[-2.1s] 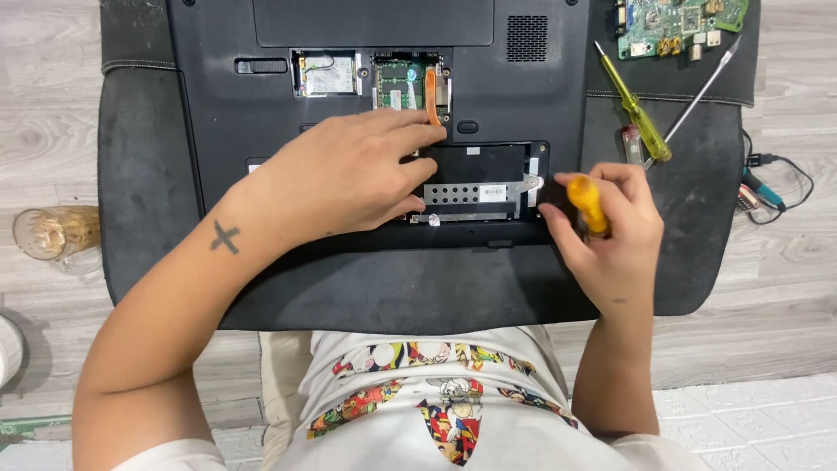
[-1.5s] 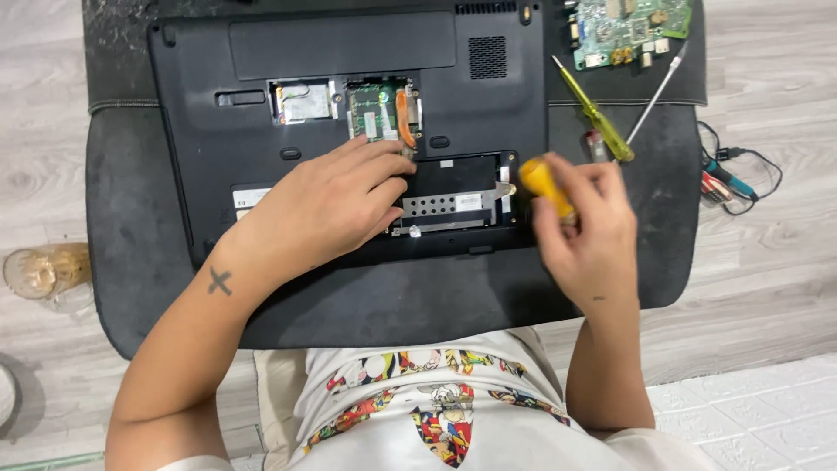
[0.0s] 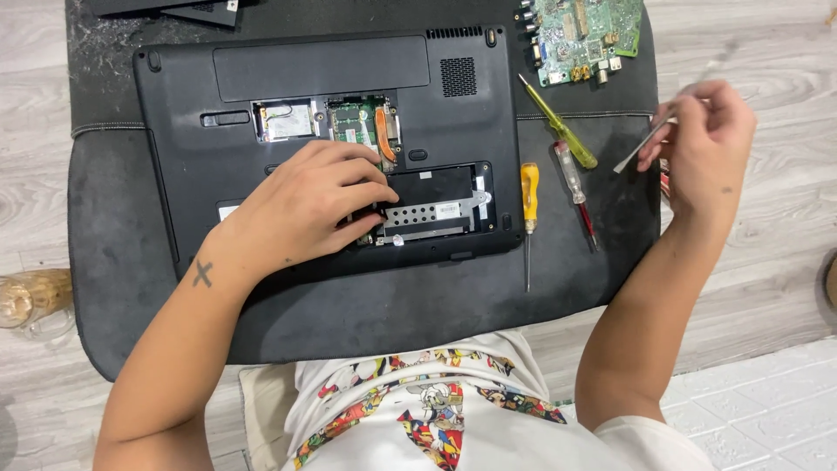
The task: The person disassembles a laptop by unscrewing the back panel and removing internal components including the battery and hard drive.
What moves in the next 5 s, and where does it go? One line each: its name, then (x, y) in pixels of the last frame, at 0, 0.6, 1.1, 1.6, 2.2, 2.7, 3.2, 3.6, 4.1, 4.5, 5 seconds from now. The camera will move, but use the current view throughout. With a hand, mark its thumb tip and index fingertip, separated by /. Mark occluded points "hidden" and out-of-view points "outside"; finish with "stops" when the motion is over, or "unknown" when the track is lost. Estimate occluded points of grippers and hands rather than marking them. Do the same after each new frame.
flat metal pry tool: (667, 118) (556, 164) (446, 167) (461, 184) (429, 210) (385, 214) (380, 214) (376, 212) (373, 209) (380, 202) (397, 201)
hard drive in metal caddy: (432, 203) (432, 203) (432, 203) (432, 203) (432, 203) (432, 203) (412, 183) (408, 184) (398, 190) (385, 191) (355, 205)
left hand: (380, 216)/(388, 200) (377, 217)/(380, 201) (366, 225)/(356, 210) (368, 232)/(386, 197) (372, 204)/(375, 196) (368, 223)/(369, 210) (376, 242)/(368, 231) (367, 252)/(369, 231) (368, 255)/(367, 225) (367, 256)/(368, 223) (365, 259)/(373, 229)
right hand: (676, 105)/(673, 107) (538, 160)/(557, 159) (415, 181)/(437, 174) (431, 193)/(451, 189) (402, 214)/(413, 216) (381, 228)/(385, 220) (374, 225)/(375, 221) (371, 223)/(374, 219) (369, 221)/(365, 213) (372, 219)/(373, 213) (384, 218)/(383, 233)

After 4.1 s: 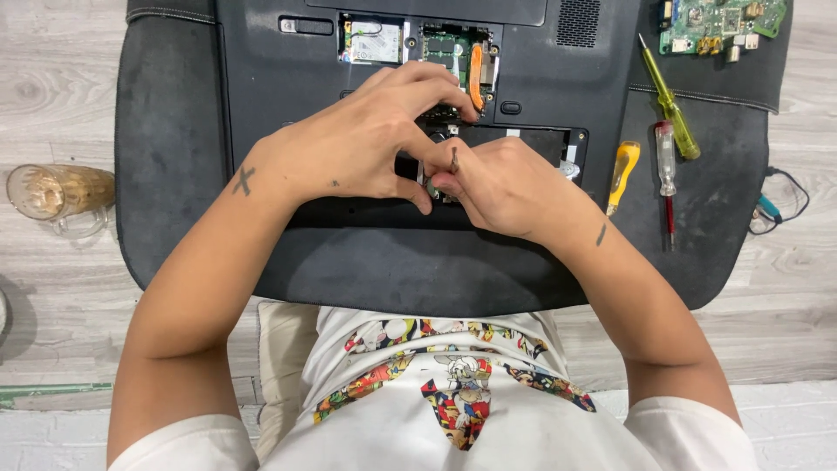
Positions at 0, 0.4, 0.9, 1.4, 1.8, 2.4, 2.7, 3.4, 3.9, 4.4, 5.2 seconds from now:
flat metal pry tool: (452, 162) (463, 156) (488, 158) (554, 149) (696, 162) hidden hidden (701, 191) (659, 177) (691, 183) (686, 195)
hard drive in metal caddy: (510, 144) (500, 143) (489, 152) (489, 152) (565, 164) hidden hidden (585, 173) (572, 175) (549, 168) (549, 168)
left hand: (432, 212)/(438, 179) (429, 213)/(438, 177) (429, 216)/(444, 185) (432, 216)/(453, 170) (516, 193)/(531, 146) (551, 172)/(542, 168) (557, 170)/(545, 166) (555, 203)/(569, 145) (555, 203)/(569, 145) (529, 205)/(555, 130) (519, 231)/(525, 146)
right hand: (440, 175)/(438, 165) (443, 174)/(446, 167) (460, 174)/(453, 191) (531, 162)/(515, 172) (657, 178)/(637, 180) outside/(703, 440) (803, 469)/(692, 446) (671, 179)/(697, 186) (641, 171)/(665, 176) (656, 174)/(686, 182) (663, 186)/(680, 182)

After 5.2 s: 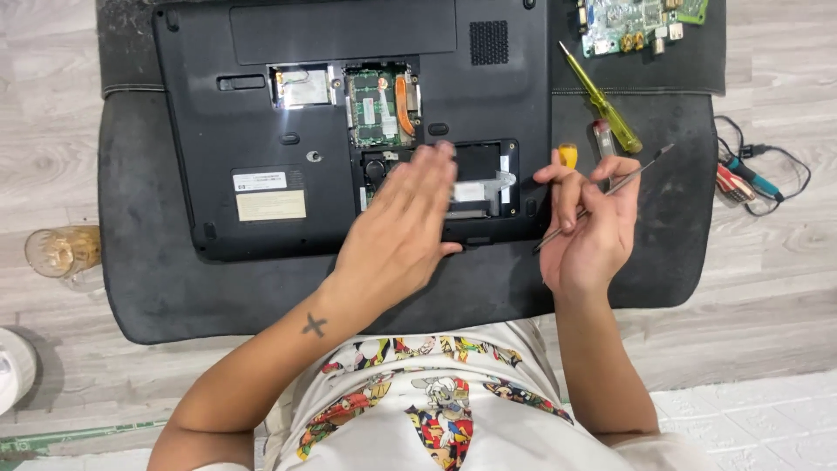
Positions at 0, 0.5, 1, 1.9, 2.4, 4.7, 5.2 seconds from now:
flat metal pry tool: (607, 194) (616, 205) (628, 185) (623, 195) (619, 190) (612, 234) (626, 216)
hard drive in metal caddy: (464, 183) (464, 183) (464, 183) (450, 185) (371, 178) outside hidden
left hand: (467, 244)/(453, 165) (468, 233)/(451, 157) (387, 202)/(380, 174) (390, 177)/(377, 202) (324, 154)/(319, 198) outside unknown
right hand: (586, 188)/(597, 182) (606, 190)/(624, 191) (597, 176)/(635, 175) (594, 189)/(619, 181) (593, 188)/(614, 176) (566, 228)/(555, 206) (573, 218)/(568, 185)

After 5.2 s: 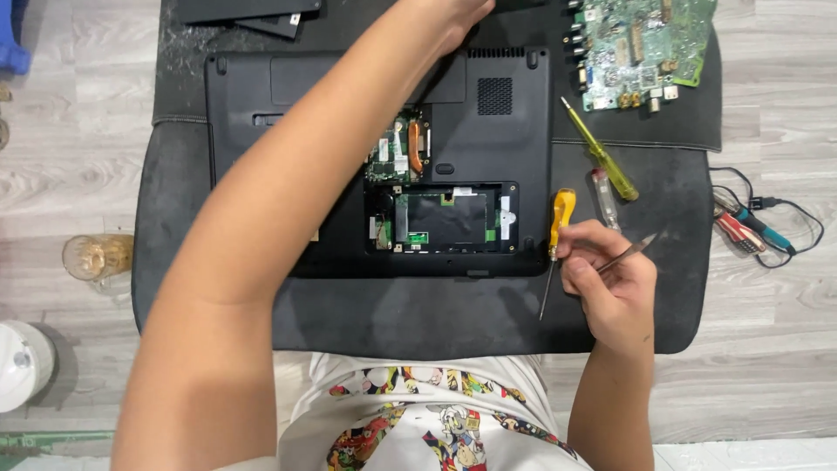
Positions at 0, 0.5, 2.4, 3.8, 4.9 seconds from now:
flat metal pry tool: (620, 258) (638, 242) hidden (325, 8) hidden
black laptop: (379, 164) (379, 164) (383, 157) (345, 166) (345, 166)
right hand: (572, 257)/(568, 225) (635, 235)/(641, 205) (560, 219)/(559, 184) (392, 111)/(391, 63) (340, 105)/(315, 62)

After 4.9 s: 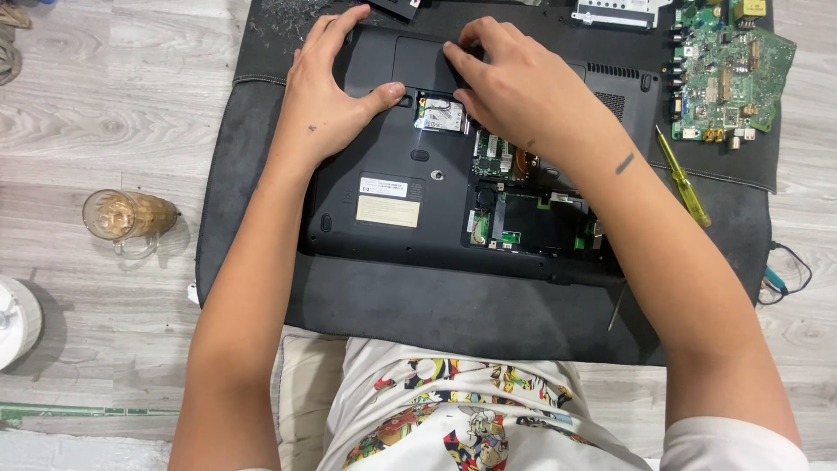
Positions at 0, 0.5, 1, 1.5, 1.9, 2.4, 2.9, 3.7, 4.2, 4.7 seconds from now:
flat metal pry tool: hidden hidden (479, 14) (464, 101) (461, 98) (471, 53) (495, 42) hidden hidden hidden
long black laptop battery: (432, 63) (432, 63) (432, 63) (432, 63) (432, 63) (488, 33) (480, 23) hidden hidden outside
left hand: (397, 88)/(371, 12) (396, 87)/(372, 10) (406, 82)/(345, 0) (400, 87)/(367, 18) (401, 87)/(372, 22) stops

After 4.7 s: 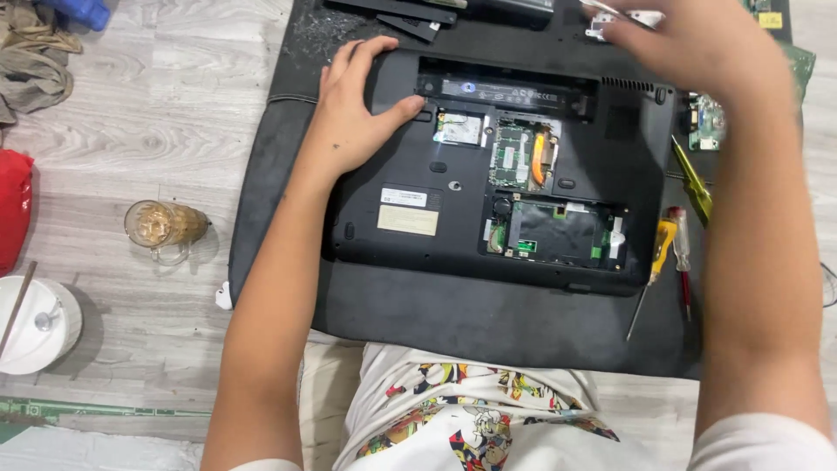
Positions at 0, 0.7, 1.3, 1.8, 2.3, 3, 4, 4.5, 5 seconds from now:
yellow-handled screwdriver: (655, 272) (655, 272) (655, 272) (655, 272) (655, 272) (655, 272) (655, 272) (670, 260) (492, 119)
flat metal pry tool: hidden (676, 142) (680, 135) (676, 133) (672, 131) (677, 143) (682, 160) stops
left hand: (414, 101)/(396, 48) (390, 74)/(382, 34) (377, 69)/(358, 46) (374, 68)/(368, 55) (381, 75)/(370, 48) (381, 71)/(367, 55) (387, 55)/(378, 46) (389, 60)/(377, 51) (438, 114)/(464, 93)

